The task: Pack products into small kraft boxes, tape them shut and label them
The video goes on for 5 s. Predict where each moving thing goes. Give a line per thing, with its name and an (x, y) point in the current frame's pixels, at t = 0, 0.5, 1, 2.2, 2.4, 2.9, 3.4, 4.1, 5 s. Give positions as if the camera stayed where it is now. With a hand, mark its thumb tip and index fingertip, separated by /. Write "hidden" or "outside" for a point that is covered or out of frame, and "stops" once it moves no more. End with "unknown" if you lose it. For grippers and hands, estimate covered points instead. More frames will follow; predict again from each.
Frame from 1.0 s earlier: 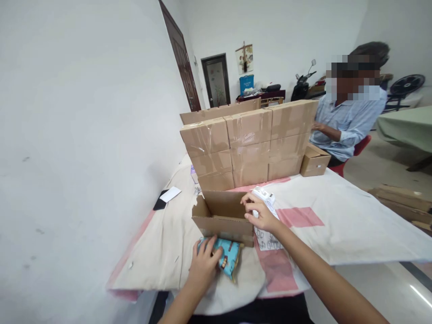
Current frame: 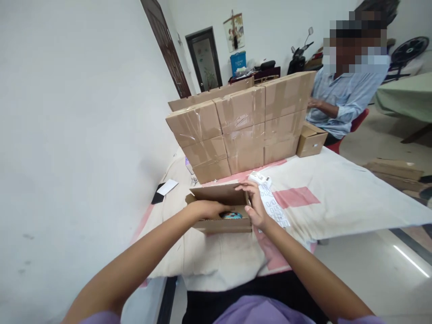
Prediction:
blue snack bag: (222, 219) (221, 208) stops
right hand: (247, 205)/(244, 190) (248, 202)/(238, 197) (244, 211)/(230, 197) (240, 203)/(241, 212) (240, 200)/(241, 203) (241, 201)/(243, 181) (239, 201)/(242, 181) (243, 198)/(239, 192) (262, 176)/(265, 179)

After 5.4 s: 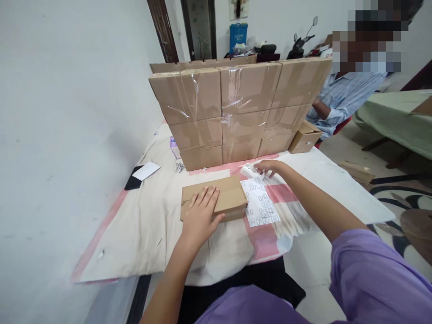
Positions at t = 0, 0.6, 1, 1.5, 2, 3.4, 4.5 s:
strip of clear tape: hidden hidden hidden hidden (259, 172) hidden (213, 190)
left hand: (221, 212)/(219, 190) (221, 211)/(219, 190) (221, 212)/(218, 190) (220, 211)/(218, 189) (221, 210)/(219, 188) (205, 214)/(209, 214) (212, 189)/(213, 185)
right hand: (251, 167)/(256, 170) (253, 168)/(256, 171) (257, 167)/(258, 171) (259, 170)/(266, 172) (262, 173)/(265, 177) (224, 189)/(224, 170) (221, 195)/(220, 178)

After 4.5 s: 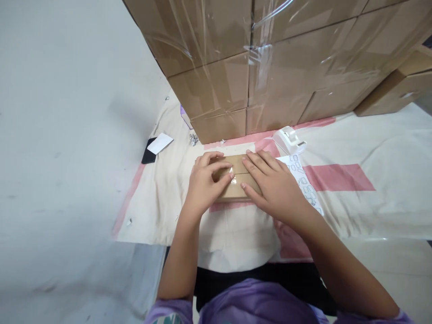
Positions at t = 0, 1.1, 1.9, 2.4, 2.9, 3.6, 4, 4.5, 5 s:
left hand: (232, 173)/(233, 167) (229, 160)/(237, 155) (310, 243)/(316, 222) (304, 236)/(309, 225) stops
right hand: (244, 182)/(243, 159) (244, 184)/(243, 162) (314, 181)/(306, 177) (306, 173)/(296, 170) (305, 174)/(298, 175) (302, 169)/(300, 172) (302, 166)/(299, 169) (306, 163)/(304, 166) (309, 163)/(306, 165)

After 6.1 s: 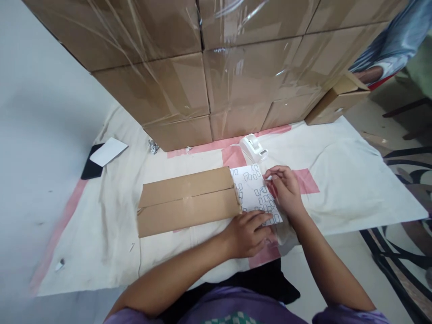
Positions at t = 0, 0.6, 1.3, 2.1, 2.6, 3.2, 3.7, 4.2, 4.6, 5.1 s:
small kraft box: (188, 201) (188, 201) (188, 201) (188, 201) (186, 203) (169, 216) (167, 213) (165, 216) (166, 219) (168, 212)
strip of clear tape: (187, 198) (187, 198) (187, 198) (187, 198) (179, 195) (166, 202) (166, 199) (170, 200) (170, 202) (173, 198)
small label sticker: (265, 179) (279, 214) (255, 233) (247, 233) (239, 190) (238, 189) (238, 188) (240, 194) (240, 203) (241, 198)
left hand: (266, 240)/(268, 230) (262, 241)/(269, 229) (250, 240)/(253, 241) (243, 239)/(243, 242) (171, 193)/(168, 186) (148, 203)/(149, 195) (146, 203)/(148, 194) (156, 198)/(150, 191) (151, 195)/(146, 188) (150, 194)/(146, 187)
right hand: (273, 174)/(271, 171) (285, 212)/(281, 207) (266, 230)/(257, 229) (252, 237)/(252, 239) (242, 192)/(240, 192) (241, 194)/(240, 193) (241, 191)/(240, 192) (241, 201)/(239, 198) (242, 212)/(246, 220) (247, 201)/(247, 207)

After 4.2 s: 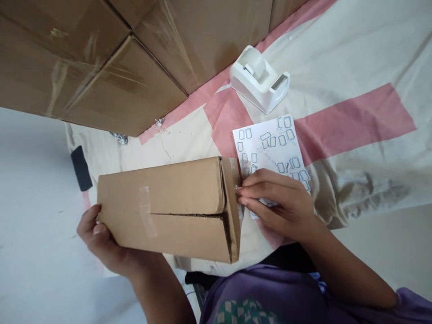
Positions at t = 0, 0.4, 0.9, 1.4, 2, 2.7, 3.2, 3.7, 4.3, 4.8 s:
small kraft box: (170, 210) (174, 210) (175, 201) (178, 194) (196, 178) outside outside stops
purple tissue pack: hidden hidden hidden hidden hidden hidden outside (82, 112) outside hidden
strip of clear tape: (146, 212) (152, 210) (154, 205) (154, 200) hidden hidden hidden hidden hidden hidden
small label sticker: (238, 189) (241, 202) (241, 194) hidden hidden hidden hidden hidden hidden hidden
left hand: (118, 223)/(107, 216) (113, 218)/(106, 209) (111, 219)/(105, 209) (106, 218)/(103, 203) (109, 215)/(113, 195) (130, 194)/(121, 183) (49, 213)/(72, 194) (74, 108)/(71, 97) (12, 118)/(28, 104) (37, 308)/outside
right hand: (243, 200)/(237, 201) (245, 225)/(254, 237) (253, 198)/(254, 212) (247, 200)/(241, 208) (208, 258)/(167, 220) unknown

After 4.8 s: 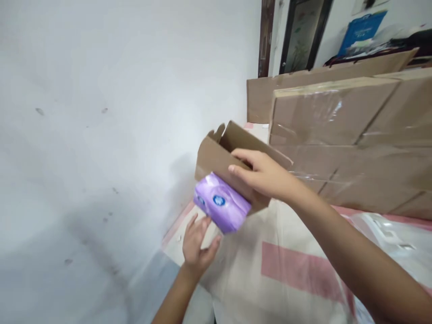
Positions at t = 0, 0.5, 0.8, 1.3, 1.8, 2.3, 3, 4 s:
small kraft box: (240, 167) (296, 266) (306, 267) (320, 274) outside outside outside outside
purple tissue pack: (221, 202) outside outside outside outside outside outside outside
left hand: (219, 234)/(209, 223) outside/(290, 310) outside/(270, 285) outside outside/(314, 284) (287, 318)/(294, 299) (299, 285)/(304, 284) (300, 285)/(291, 280)
right hand: (232, 167)/(231, 169) (308, 290)/(312, 294) (362, 322)/outside outside outside outside outside outside

